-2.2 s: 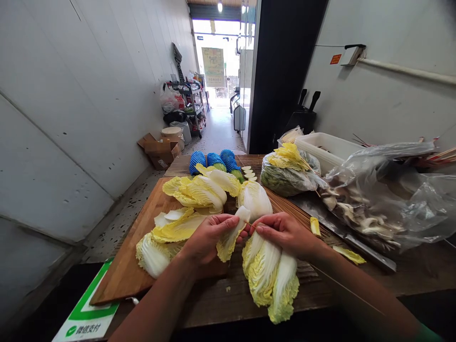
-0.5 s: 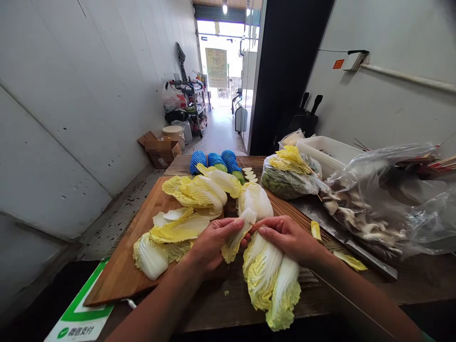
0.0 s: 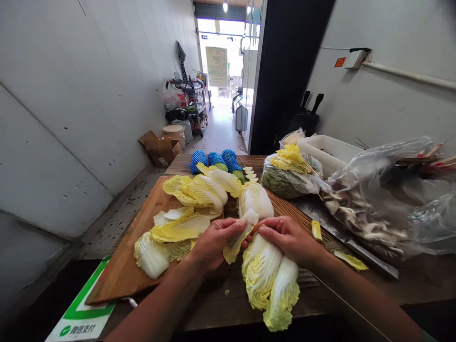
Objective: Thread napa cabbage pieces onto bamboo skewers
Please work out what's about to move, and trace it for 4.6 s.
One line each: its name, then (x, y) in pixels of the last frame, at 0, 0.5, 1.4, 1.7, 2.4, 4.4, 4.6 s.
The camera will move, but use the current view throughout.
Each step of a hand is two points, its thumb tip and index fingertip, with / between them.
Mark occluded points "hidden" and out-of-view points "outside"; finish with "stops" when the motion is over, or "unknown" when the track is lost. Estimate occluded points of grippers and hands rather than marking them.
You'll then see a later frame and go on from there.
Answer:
bamboo skewer loaded with cabbage leaves: (271, 272) (267, 266) (261, 262) (260, 256) (268, 172) (250, 210) (241, 208)
small narrow cabbage leaf: (239, 238) (237, 235) (237, 234) (236, 231) (267, 148) (229, 171) (221, 172)
left hand: (249, 225)/(252, 230) (246, 220)/(251, 225) (246, 222)/(250, 227) (244, 218)/(249, 216) (228, 202)/(240, 198) (219, 214)/(235, 206) (216, 209)/(206, 185)
right hand: (256, 232)/(248, 239) (254, 230)/(247, 239) (254, 231)/(253, 242) (255, 230)/(249, 235) (272, 215)/(262, 223) (275, 262)/(264, 284) (274, 265)/(264, 290)

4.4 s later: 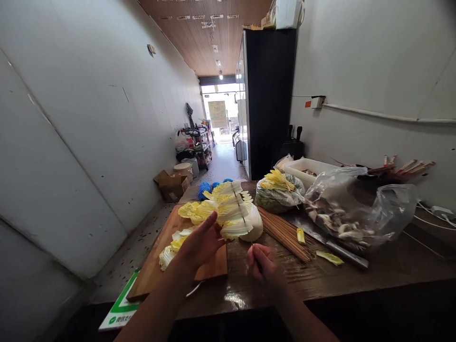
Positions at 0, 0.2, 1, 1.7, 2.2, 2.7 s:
bamboo skewer loaded with cabbage leaves: (237, 213) (233, 214) (228, 228) (240, 225) (238, 230) (239, 216)
small narrow cabbage leaf: (224, 191) (220, 192) (210, 206) hidden hidden (223, 201)
left hand: (218, 213)/(228, 212) (216, 210)/(211, 200) (223, 224)/(226, 217) (241, 236)/(248, 228) (249, 233)/(252, 229) unknown
right hand: (254, 245)/(250, 263) (254, 247)/(251, 268) (267, 248)/(272, 267) (264, 241)/(272, 253) (265, 242)/(272, 254) (276, 231)/(279, 247)

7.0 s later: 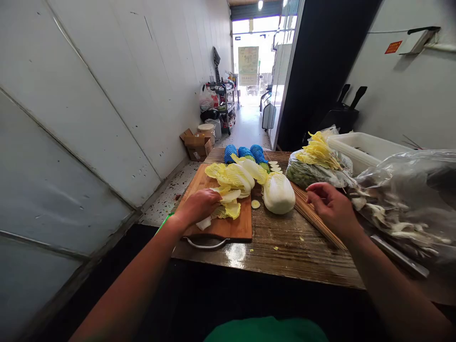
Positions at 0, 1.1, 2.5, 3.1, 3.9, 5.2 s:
thin bamboo skewer: hidden (302, 189) (282, 181) (291, 196) (292, 194) (295, 199)
broad pale cabbage leaf: (217, 202) (217, 210) (260, 186) (264, 197) (266, 198) (268, 202)
left hand: (222, 204)/(222, 205) (230, 224)/(235, 218) (267, 175)/(268, 172) (270, 187)/(272, 191) (269, 189)/(273, 191) (271, 194)/(276, 196)
right hand: (308, 194)/(307, 192) (274, 173)/(277, 180) (291, 188)/(281, 184) (292, 200)/(281, 192) (296, 198)/(282, 191) (296, 200)/(283, 195)

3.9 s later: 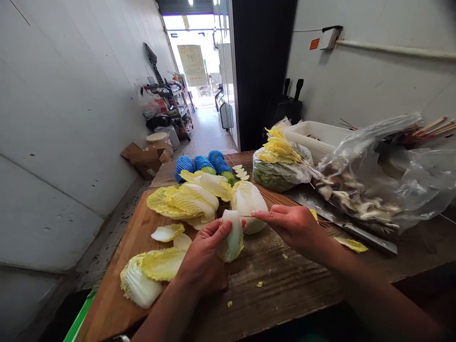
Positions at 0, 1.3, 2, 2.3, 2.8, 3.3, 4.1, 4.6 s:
thin bamboo skewer: (264, 217) (268, 224) (267, 228) stops
broad pale cabbage leaf: (232, 237) (235, 240) (239, 244) (240, 246) (239, 247) (241, 250) stops
left hand: (233, 223)/(239, 221) (237, 227)/(244, 227) (243, 232)/(250, 231) (245, 234)/(253, 233) (244, 235)/(253, 233) stops
right hand: (269, 221)/(251, 216) (269, 226)/(253, 221) (267, 235)/(252, 230) (266, 236)/(252, 233) (265, 236)/(251, 234) (265, 237)/(255, 238) (262, 237)/(254, 238) (267, 237)/(252, 235)

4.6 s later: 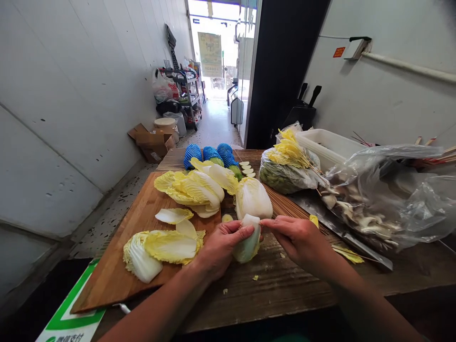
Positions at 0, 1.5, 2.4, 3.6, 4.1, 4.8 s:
thin bamboo skewer: (272, 227) (277, 233) (264, 231) (276, 216) (278, 220) (268, 225)
broad pale cabbage leaf: (247, 239) (249, 242) (251, 246) (249, 217) (260, 240) (263, 249)
yellow-edged cabbage leaf: (172, 246) (172, 246) (172, 246) hidden (230, 233) (229, 217)
left hand: (255, 228)/(261, 230) (258, 232)/(263, 237) (259, 233)/(267, 238) unknown
right hand: (272, 233)/(258, 228) (267, 232)/(262, 235) (269, 235)/(265, 239) (272, 217)/(275, 225) (275, 222)/(268, 218) (264, 224)/(254, 221)

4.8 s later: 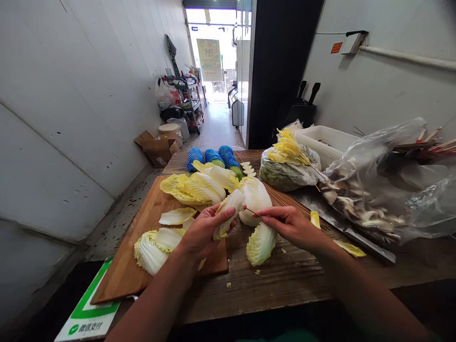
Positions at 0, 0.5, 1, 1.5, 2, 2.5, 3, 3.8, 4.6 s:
broad pale cabbage leaf: (261, 243) (264, 243) (265, 245) (266, 247) (265, 248) (268, 249) (267, 247) (270, 249) (269, 252)
yellow-edged cabbage leaf: (228, 214) (228, 217) (228, 220) (229, 222) (230, 223) (232, 224) (231, 223) (232, 224) (235, 228)
left hand: (235, 210)/(239, 206) (233, 211)/(241, 205) (235, 210)/(242, 211) (238, 211)/(243, 213) (240, 212)/(245, 213) (239, 212)/(245, 212) (237, 211)/(243, 210) (238, 213)/(245, 211) (242, 215)/(249, 215)

